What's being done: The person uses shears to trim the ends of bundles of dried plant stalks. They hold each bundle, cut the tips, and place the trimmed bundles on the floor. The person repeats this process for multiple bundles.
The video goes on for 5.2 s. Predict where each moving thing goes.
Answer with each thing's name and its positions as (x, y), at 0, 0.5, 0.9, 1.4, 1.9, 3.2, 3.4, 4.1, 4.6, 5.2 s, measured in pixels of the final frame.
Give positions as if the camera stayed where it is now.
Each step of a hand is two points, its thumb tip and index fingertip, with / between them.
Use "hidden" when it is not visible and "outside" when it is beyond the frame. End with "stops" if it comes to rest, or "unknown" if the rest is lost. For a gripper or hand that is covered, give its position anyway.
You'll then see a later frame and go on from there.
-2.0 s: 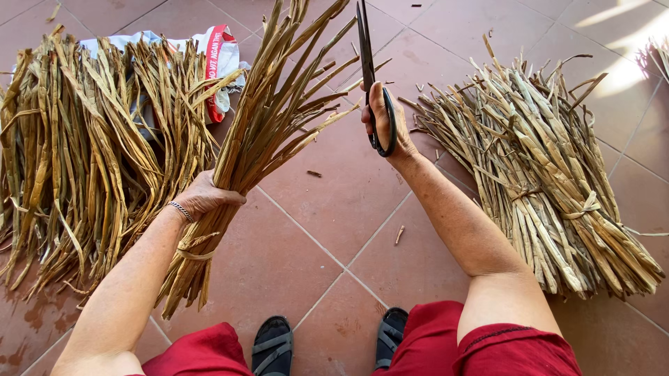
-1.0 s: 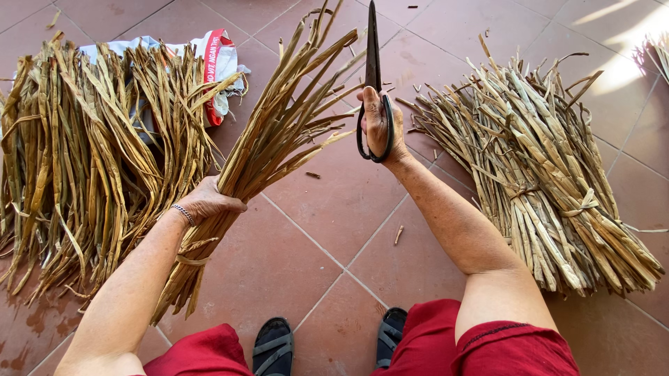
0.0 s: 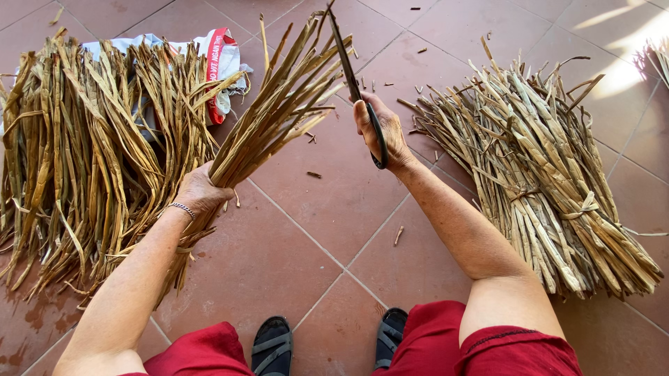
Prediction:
black metal shears: (356, 97) (352, 98) (349, 101) (356, 100) (359, 100) (348, 108) (353, 105) (346, 113) (332, 141) (321, 150)
tied bundle of dried stalks: (240, 155) (224, 156) (216, 156) (217, 159) (215, 159) (207, 163) (206, 166) (203, 163) (203, 160) (203, 158)
left hand: (234, 195)/(230, 172) (224, 180)/(207, 163) (214, 183)/(199, 158) (219, 185)/(204, 163) (214, 185)/(199, 163) (218, 182)/(200, 152) (200, 170)/(199, 154) (195, 164)/(196, 155) (197, 168)/(188, 149) (194, 162)/(193, 145)
right hand: (357, 101)/(353, 95) (359, 99)/(346, 108) (357, 102)/(345, 116) (353, 109)/(348, 116) (360, 101)/(356, 114) (341, 115)/(348, 126) (343, 113)/(353, 108) (346, 123)/(345, 121) (333, 166)/(342, 138) (323, 177)/(332, 145)

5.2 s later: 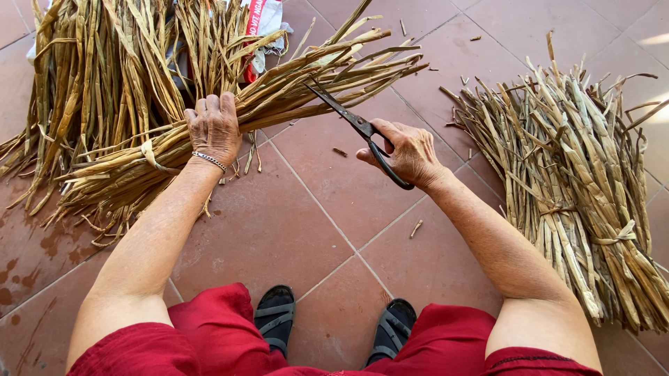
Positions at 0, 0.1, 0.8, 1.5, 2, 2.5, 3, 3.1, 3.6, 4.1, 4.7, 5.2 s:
black metal shears: (362, 127) (361, 127) (363, 123) (393, 95) (383, 130) (381, 126) (384, 117) (385, 118) (395, 118) (405, 122) (393, 214) (400, 237)
tied bundle of dried stalks: (235, 114) (235, 113) (247, 109) (254, 111) (253, 127) (252, 123) (257, 128) (258, 127) (250, 125) (254, 130) (293, 133) (331, 178)
left hand: (225, 116)/(227, 99) (225, 116)/(227, 97) (246, 125)/(231, 96) (253, 137)/(228, 110) (268, 137)/(264, 128) (263, 137)/(264, 134) (267, 141)/(264, 134) (267, 141)/(264, 136) (259, 139)/(261, 136) (264, 142)/(264, 137) (306, 142)/(304, 141) (327, 200)/(318, 159)
right hand: (358, 156)/(373, 124) (357, 157)/(372, 124) (364, 129)/(360, 137) (397, 102)/(377, 101) (386, 134)/(376, 141) (388, 121)/(370, 137) (387, 111)/(374, 133) (385, 115)/(375, 138) (405, 108)/(383, 131) (408, 112)/(392, 136) (381, 219)/(397, 220) (393, 247)/(402, 242)

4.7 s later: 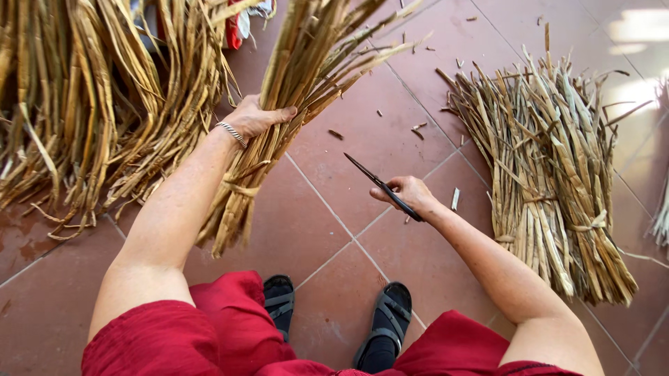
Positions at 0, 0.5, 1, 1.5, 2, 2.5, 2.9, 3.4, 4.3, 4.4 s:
black metal shears: (385, 188) (391, 212) (356, 198) (343, 191) (349, 191) (347, 209) (353, 204) (368, 205) (372, 204) (373, 196)
tied bundle of dried stalks: (282, 104) (321, 151) (318, 159) (318, 159) (318, 159) (312, 159) stops
left hand: (293, 111)/(290, 108) (315, 173)/(303, 126) (299, 161)/(295, 157) (300, 150)/(299, 150) (300, 153)/(297, 151) (299, 167)/(290, 160) (298, 149)/(303, 120) (305, 168)/(307, 169) (299, 155)/(297, 153) (298, 157)/(297, 154)
right hand: (374, 194)/(388, 193) (385, 222)/(392, 216) (355, 202)/(348, 202) (342, 193)/(335, 193) (349, 188)/(337, 199) (355, 200)/(334, 214) (361, 195)/(340, 207) (378, 202)/(352, 206) (382, 207)/(364, 199) (383, 199)/(366, 191)

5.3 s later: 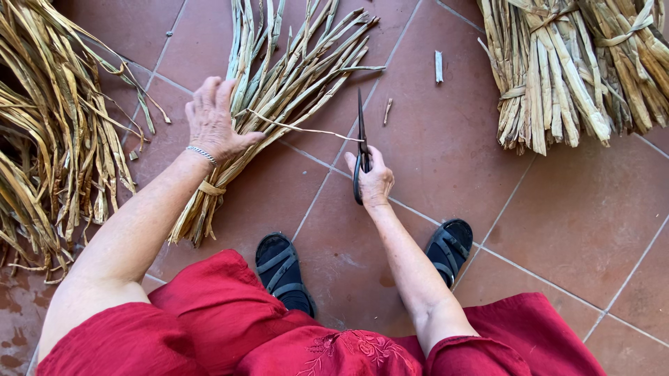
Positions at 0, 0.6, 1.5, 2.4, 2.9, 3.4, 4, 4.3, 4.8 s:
black metal shears: (363, 149) (368, 162) (358, 124) (400, 99) (388, 138) (373, 124) (359, 109) (356, 107) (351, 111)
tied bundle of dried stalks: (261, 113) (271, 111) (274, 107) (276, 109) (268, 116) (256, 107) stops
left hand: (261, 140)/(234, 79) (259, 87)/(252, 88) (267, 112)/(250, 98) (280, 143)/(238, 88) (251, 161)/(221, 105) (248, 148)/(227, 120) stops
right hand: (348, 156)/(368, 147) (355, 172)/(375, 159) (348, 140)/(359, 118) (392, 100)/(388, 109) (374, 148)/(397, 138) (362, 135)/(377, 117) (353, 117)/(359, 112) (347, 124)/(362, 106) (340, 125)/(358, 108)

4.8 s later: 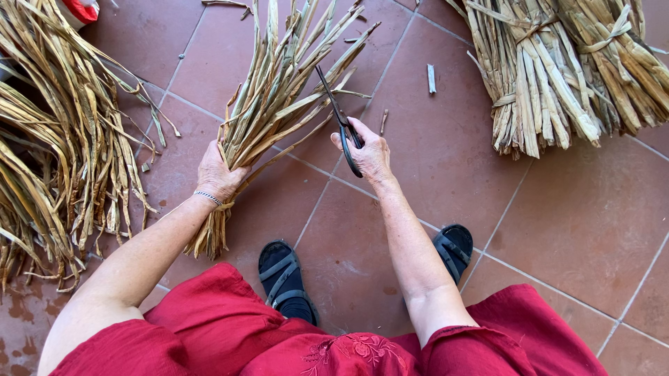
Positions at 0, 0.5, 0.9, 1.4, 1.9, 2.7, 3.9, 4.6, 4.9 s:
black metal shears: (341, 122) (340, 114) (337, 116) (335, 108) (338, 116) (349, 139) (353, 156) stops
tied bundle of dried stalks: (251, 127) (251, 128) (247, 128) (249, 130) (246, 132) (233, 120) (239, 126) stops
tied bundle of pale dried stalks: (598, 21) (598, 21) (598, 21) (598, 21) (598, 21) (598, 21) outside (395, 95) (413, 48)
left hand: (248, 168)/(227, 143) (247, 168)/(228, 145) (244, 168)/(223, 143) (245, 172)/(229, 147) (244, 171)/(225, 148) (239, 159)/(201, 120) (279, 150)/(273, 128) (373, 79)/(362, 76) (382, 54)/(366, 28)
right hand: (331, 137)/(347, 119) (330, 135)/(346, 112) (327, 134)/(341, 115) (324, 127)/(340, 105) (327, 124)/(332, 127) (343, 161)/(361, 136) outside (400, 136)/(374, 131) (385, 116)/(383, 61)

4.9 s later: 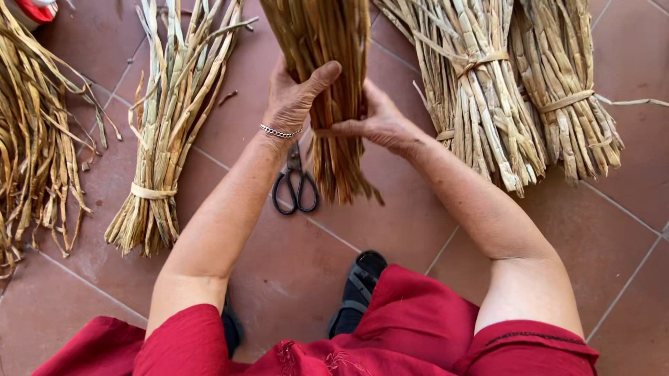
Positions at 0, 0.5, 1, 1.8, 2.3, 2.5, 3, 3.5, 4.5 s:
tied bundle of pale dried stalks: (326, 68) (344, 51) (353, 70) (382, 74) (386, 72) (391, 73) (331, 94) (316, 112) (293, 127)
left hand: (332, 70)/(321, 43) (320, 55)/(338, 50) (346, 84)/(328, 81) (343, 168)/(333, 180) (350, 184)/(345, 189) (347, 191)/(339, 193) (322, 100)/(282, 79) (307, 112)/(302, 101) (250, 120)/(289, 104)
right hand: (332, 132)/(336, 78) (338, 93)/(342, 67) (350, 94)/(352, 68) (377, 91)/(377, 81) (385, 81)/(372, 80) (388, 83)/(375, 79) (354, 150)/(347, 124) (331, 160)/(338, 117) (330, 166)/(334, 134)

